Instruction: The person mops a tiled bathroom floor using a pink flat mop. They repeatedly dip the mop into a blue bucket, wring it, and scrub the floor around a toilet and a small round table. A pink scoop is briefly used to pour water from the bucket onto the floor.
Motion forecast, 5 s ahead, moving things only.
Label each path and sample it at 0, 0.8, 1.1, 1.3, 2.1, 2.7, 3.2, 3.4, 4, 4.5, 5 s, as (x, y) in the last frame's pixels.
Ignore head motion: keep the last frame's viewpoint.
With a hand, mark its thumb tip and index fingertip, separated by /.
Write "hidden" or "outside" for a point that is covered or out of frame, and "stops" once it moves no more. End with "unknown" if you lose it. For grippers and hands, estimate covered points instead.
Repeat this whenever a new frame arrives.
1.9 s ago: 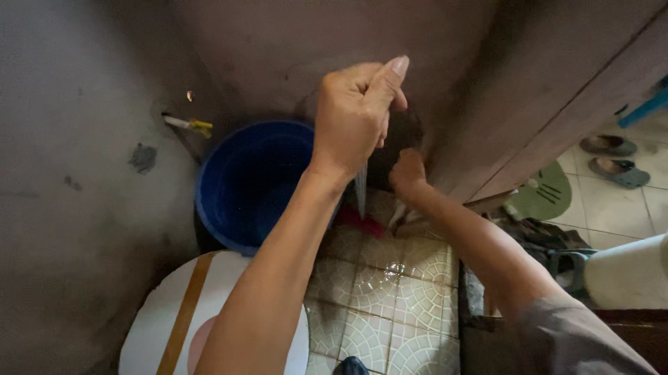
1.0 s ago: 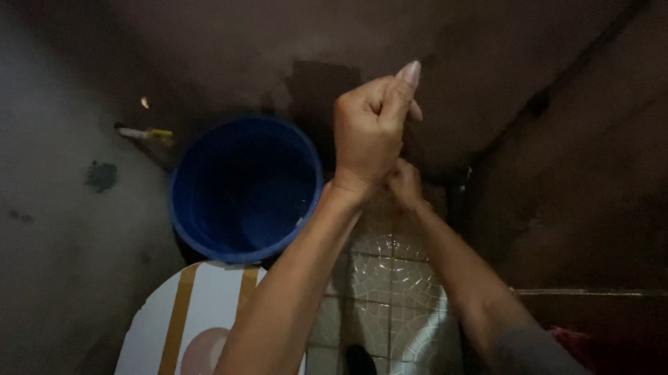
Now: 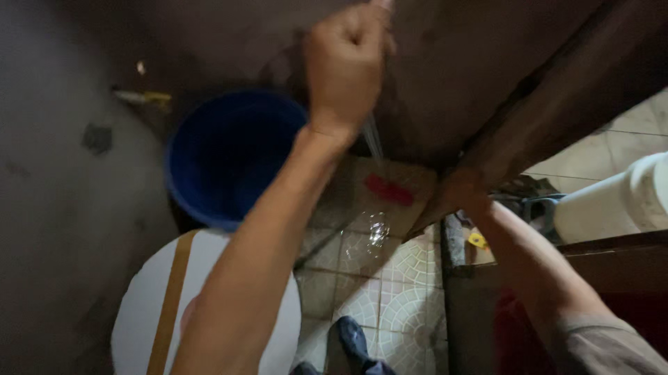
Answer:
pink flat mop with metal handle: (373, 141) (258, 199) (272, 204) (277, 187) (358, 103) (319, 131) (298, 147) (285, 148) (311, 163) (365, 160) (381, 168)
pink water scoop: (189, 316) (189, 316) (202, 332) (239, 306) (390, 179) (266, 230) (252, 274) (244, 286) stops
left hand: outside/(387, 48) (191, 110)/(222, 140) (195, 93)/(227, 133) (194, 59)/(222, 107) outside/(328, 22) (261, 29)/(278, 69) (247, 61)/(267, 103) (222, 48)/(249, 97) outside/(261, 31) outside/(370, 51) (384, 42)/(383, 99)
right hand: (414, 184)/(416, 179) (247, 340)/(260, 314) (243, 344)/(257, 332) (305, 310)/(306, 300) (395, 200)/(389, 196) (301, 250)/(296, 240) (270, 295)/(271, 273) (310, 212)/(333, 180) (321, 195)/(321, 194) (361, 179)/(362, 178) (377, 176)/(376, 178)

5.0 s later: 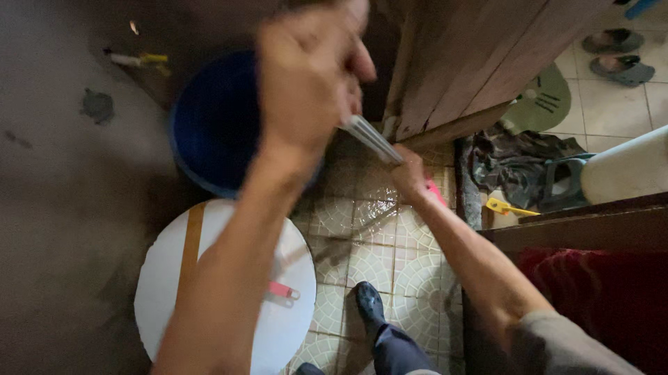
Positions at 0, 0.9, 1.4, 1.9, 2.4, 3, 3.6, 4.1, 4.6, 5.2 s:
pink flat mop with metal handle: (378, 145) (323, 216) (322, 286) (307, 334) (350, 320) outside (325, 289) (335, 164) (344, 92) (334, 118)
left hand: outside/(358, 66) (265, 167)/(281, 186) (273, 261)/(291, 283) (220, 331)/(241, 369) (227, 341)/outside outside (226, 261)/(272, 309) (311, 22)/(333, 85) outside/(355, 14) outside
right hand: (381, 154)/(380, 156) (322, 209)/(325, 208) (321, 285)/(322, 283) (323, 322)/(321, 320) (363, 301)/(363, 299) outside (332, 263)/(331, 256) (322, 170)/(317, 164) (331, 110)/(328, 110) (333, 160)/(330, 151)

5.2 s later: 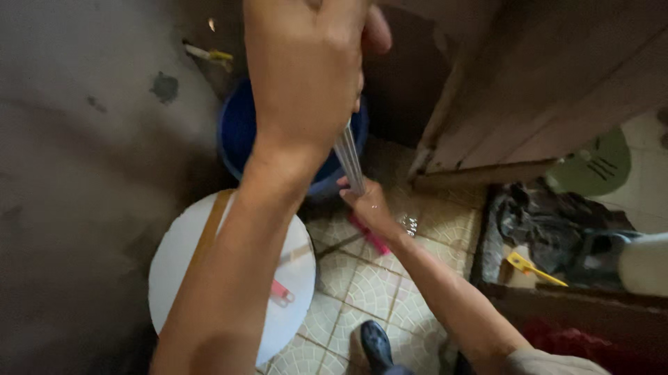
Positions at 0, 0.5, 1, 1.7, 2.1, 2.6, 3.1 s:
pink flat mop with metal handle: (352, 167) (411, 166) (451, 189) (358, 175) (284, 187) (383, 204) (327, 192)
left hand: outside/(373, 59) outside/(478, 45) (498, 75)/(492, 132) (269, 65)/(295, 110) (218, 54)/(237, 99) (382, 101)/(387, 135) (336, 93)/(334, 139)
right hand: (345, 192)/(344, 182) (396, 181)/(390, 173) (427, 177)/(427, 171) (378, 186)/(371, 183) (294, 210)/(291, 207) (387, 216)/(379, 209) (326, 204)/(325, 199)

